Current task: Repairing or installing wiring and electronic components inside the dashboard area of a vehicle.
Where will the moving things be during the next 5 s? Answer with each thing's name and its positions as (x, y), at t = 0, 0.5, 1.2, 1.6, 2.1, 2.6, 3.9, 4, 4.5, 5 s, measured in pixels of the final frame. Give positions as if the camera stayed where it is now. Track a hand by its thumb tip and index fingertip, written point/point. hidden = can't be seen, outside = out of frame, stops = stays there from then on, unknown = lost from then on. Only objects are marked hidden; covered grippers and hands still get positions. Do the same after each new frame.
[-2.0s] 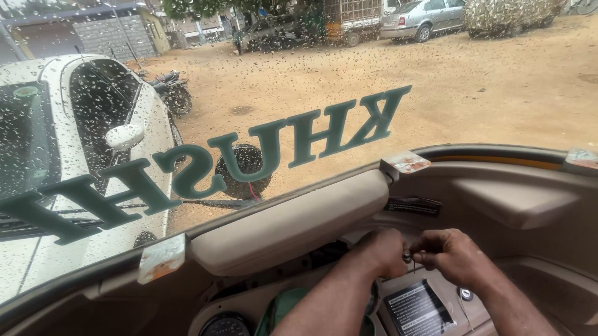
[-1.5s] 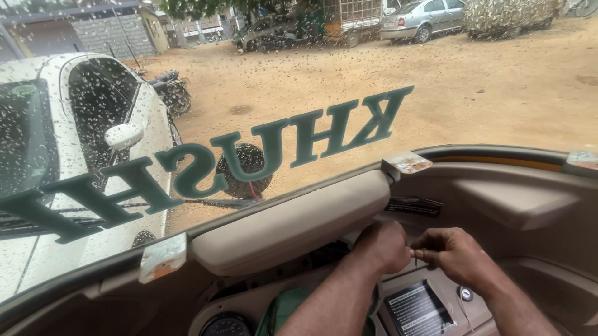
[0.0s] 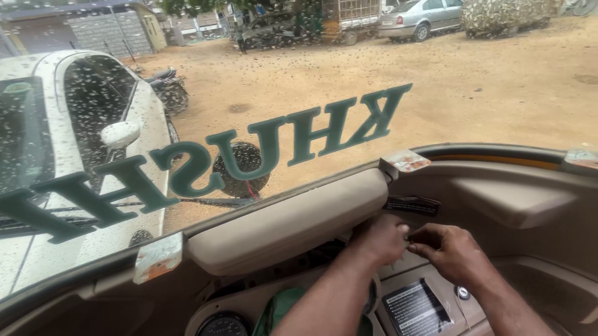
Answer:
black wire bundle with red connector: (408, 241) (399, 243) (405, 260) (400, 266) (395, 261) (392, 263) (401, 276) stops
left hand: (404, 232)/(403, 232) (376, 253)/(385, 235) (390, 259)/(391, 234) (386, 259)/(395, 239) (377, 256)/(395, 241) (394, 260)/(394, 239) (378, 252)/(392, 241) (383, 252)/(394, 235) (386, 257)/(397, 222) (401, 246)/(402, 226)
right hand: (409, 245)/(411, 238) (413, 245)/(412, 243) (403, 251)/(405, 253) (401, 265)/(406, 268) (396, 263)/(402, 263) (394, 266)/(403, 269) (444, 259)/(450, 267) (440, 257)/(444, 265) (429, 237)/(425, 245) (419, 238)/(416, 247)

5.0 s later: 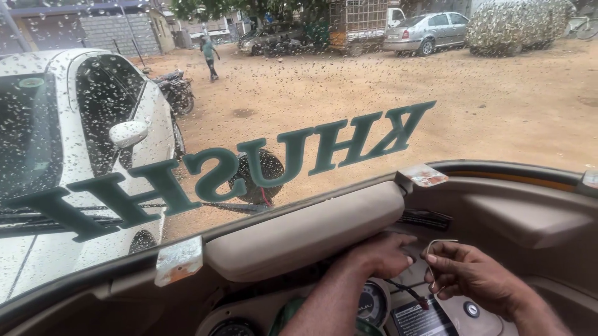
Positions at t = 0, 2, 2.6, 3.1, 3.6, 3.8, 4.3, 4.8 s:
black wire bundle with red connector: (408, 290) (409, 274) (407, 266) (416, 278) (410, 283) (418, 281) (409, 271) (415, 275)
short white wire: (430, 246) hidden hidden (407, 268) (407, 268) (411, 261) hidden hidden
right hand: (430, 253)/(427, 261) (407, 263)/(407, 257) (415, 258)/(415, 264) (420, 270)/(416, 248) (411, 256)/(415, 261) (422, 257)/(423, 255) (415, 263)/(414, 266) (428, 280)/(419, 255)

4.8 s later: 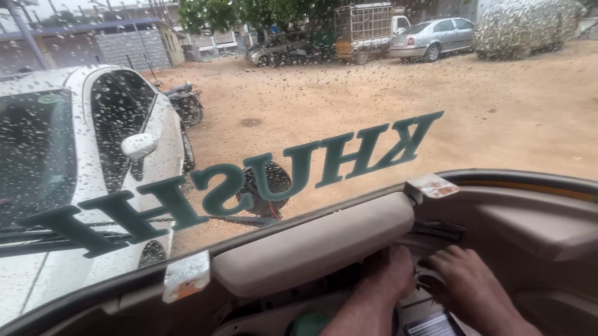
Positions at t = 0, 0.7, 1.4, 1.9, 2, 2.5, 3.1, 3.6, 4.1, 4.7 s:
black wire bundle with red connector: (423, 285) (428, 294) (424, 299) (427, 295) (426, 296) (423, 301) (431, 298) (422, 289) (428, 299) (427, 305)
left hand: (406, 276)/(401, 267) (410, 282)/(403, 270) (412, 282)/(405, 269) (406, 279)/(398, 266) (406, 280)/(398, 267) (408, 284)/(395, 266) (406, 288)/(399, 273) (410, 283)/(409, 269) (416, 281)/(414, 259) (429, 277)/(414, 231)
right hand: (437, 290)/(427, 264) (433, 274)/(434, 271) (427, 267)/(430, 281) (438, 302)/(425, 279) (438, 302)/(418, 276) (431, 288)/(429, 285) (438, 267)/(443, 274) (429, 277)/(426, 281) (432, 264)/(434, 269) (424, 280)/(419, 255)

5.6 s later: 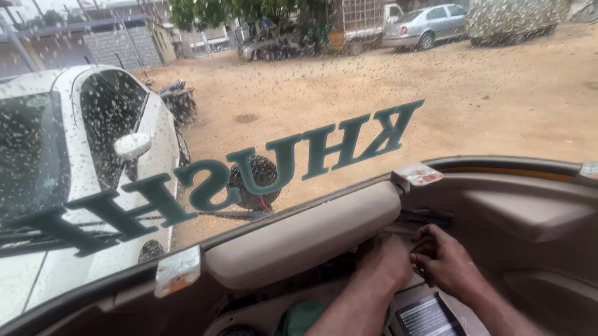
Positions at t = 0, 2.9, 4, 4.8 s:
black wire bundle with red connector: (414, 265) (416, 282) (408, 281) (415, 277)
green-handled scissors: hidden hidden (421, 274) (452, 254)
left hand: (408, 271)/(424, 264) (398, 262)/(393, 263) (401, 263)/(394, 263) (398, 272)/(388, 250)

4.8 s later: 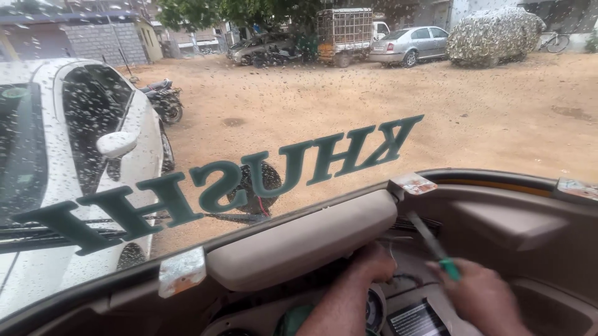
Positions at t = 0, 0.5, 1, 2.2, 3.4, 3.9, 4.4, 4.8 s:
black wire bundle with red connector: (406, 278) (408, 278) (401, 282) (408, 287) (406, 295) (398, 290) (393, 288) (405, 286)
short white wire: (395, 239) (406, 244) (395, 240) (415, 256) (415, 258) (408, 254) (402, 251) (409, 250)
left hand: (389, 273)/(379, 252) (387, 275)/(394, 263) (391, 270)/(389, 273) (402, 270)/(392, 264) (384, 273)/(380, 258) (380, 273)/(383, 264) (375, 271)/(368, 248) (375, 273)/(369, 254)

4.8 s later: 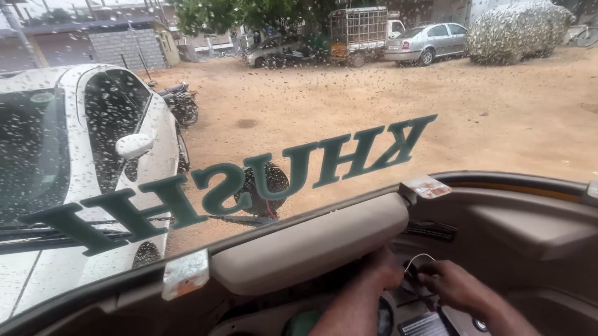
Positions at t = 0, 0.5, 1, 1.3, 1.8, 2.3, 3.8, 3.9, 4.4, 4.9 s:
short white wire: (420, 255) (417, 254) (420, 256) (414, 257) (418, 252) (417, 255) hidden hidden (403, 255) (418, 251)
black electrical tape roll: (420, 276) (415, 281) (418, 283) (413, 288) (416, 284) (413, 283) (404, 265) (407, 267) (403, 262) (404, 267)
left hand: (385, 278)/(379, 258) (355, 317)/(351, 300) (386, 275)/(380, 266) (391, 270)/(385, 265) (389, 277)/(390, 268) (390, 277)/(400, 269) (390, 278)/(375, 254) (390, 277)/(376, 255) (393, 269)/(377, 255) (399, 272)/(379, 256)
right hand: (422, 279)/(422, 283) (415, 283)/(413, 283) (418, 285)/(419, 288) (416, 292)/(415, 294) (418, 288)/(420, 294) (419, 290)/(416, 287) (405, 256)/(411, 247) (404, 257)/(417, 250) (418, 281)/(412, 276) (408, 271)/(412, 276)

